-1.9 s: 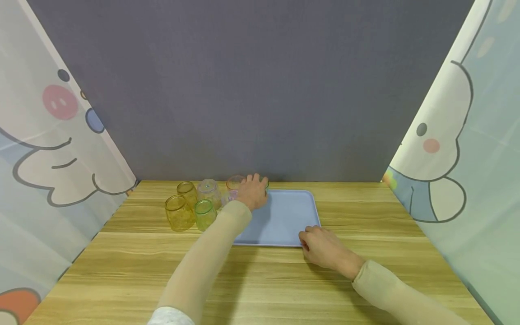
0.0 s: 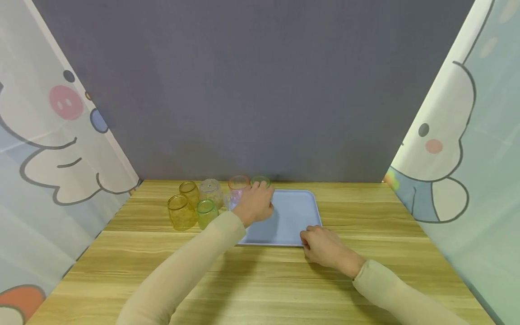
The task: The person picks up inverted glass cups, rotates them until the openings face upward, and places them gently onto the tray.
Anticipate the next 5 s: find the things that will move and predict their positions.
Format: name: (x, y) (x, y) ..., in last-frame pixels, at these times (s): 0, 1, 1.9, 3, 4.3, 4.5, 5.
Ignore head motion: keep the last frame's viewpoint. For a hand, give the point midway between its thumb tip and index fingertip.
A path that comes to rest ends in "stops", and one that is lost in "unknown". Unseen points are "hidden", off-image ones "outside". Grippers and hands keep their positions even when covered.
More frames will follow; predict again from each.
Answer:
left hand: (270, 201) (253, 201) (233, 200) (215, 201) (210, 206) stops

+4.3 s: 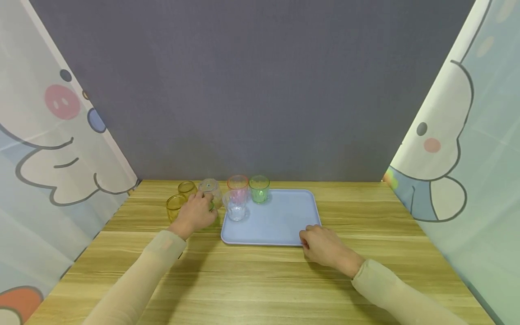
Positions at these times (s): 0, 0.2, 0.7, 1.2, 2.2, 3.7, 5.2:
green glass cup: (209, 218) (209, 217) (209, 217) (209, 217) (210, 218) (218, 221) (231, 222)
left hand: (209, 206) (209, 206) (209, 209) (208, 209) (206, 212) (212, 211) (224, 214)

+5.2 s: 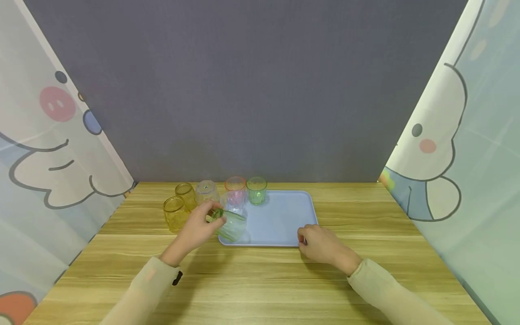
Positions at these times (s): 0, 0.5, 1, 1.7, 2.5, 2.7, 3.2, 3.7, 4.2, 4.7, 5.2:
green glass cup: (229, 224) (233, 224) (235, 223) (237, 217) (241, 215) (242, 215) (245, 214) (249, 212) (255, 212) (260, 214) (265, 216)
left hand: (222, 216) (224, 216) (225, 215) (225, 209) (230, 207) (230, 208) (233, 206) (237, 204) (244, 205) (250, 206) (255, 210)
right hand: (304, 250) (298, 246) (293, 240) (287, 229) (285, 218) (284, 218) (283, 217) (281, 215) stops

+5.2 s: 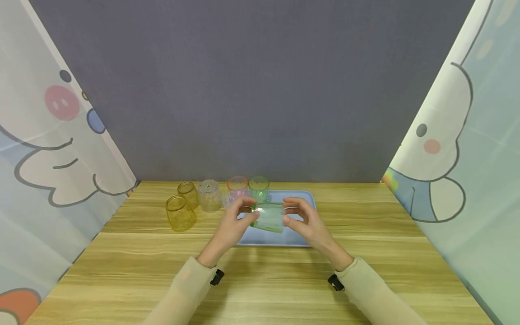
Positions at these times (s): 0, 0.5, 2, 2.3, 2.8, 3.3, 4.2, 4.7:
green glass cup: (267, 217) (269, 217) (270, 215) (270, 214) (271, 211) (273, 213) (278, 211) (279, 209)
left hand: (257, 210) (259, 209) (254, 207) (250, 207) (240, 206) (227, 202) (204, 197) (196, 197)

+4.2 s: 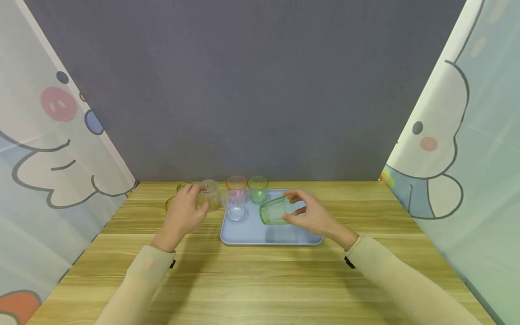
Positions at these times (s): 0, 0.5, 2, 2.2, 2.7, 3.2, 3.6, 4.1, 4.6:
green glass cup: (276, 210) (278, 209) (286, 207) (287, 207) (288, 207) (287, 203) (287, 201) (286, 197) (284, 195)
left hand: (202, 197) (195, 197) (181, 199) stops
right hand: (282, 208) (282, 205) (287, 203) (287, 203) (288, 202) (288, 198) (286, 196) (286, 194) (283, 191)

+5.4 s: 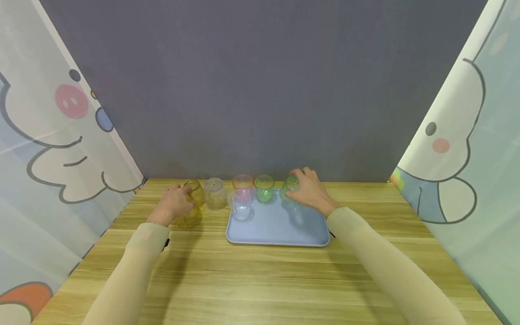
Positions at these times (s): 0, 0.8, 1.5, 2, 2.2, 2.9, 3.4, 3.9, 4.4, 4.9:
right hand: (289, 184) (287, 182) (285, 183) (282, 183) (281, 184) (279, 184) (282, 186) (287, 194) (289, 196) (287, 205)

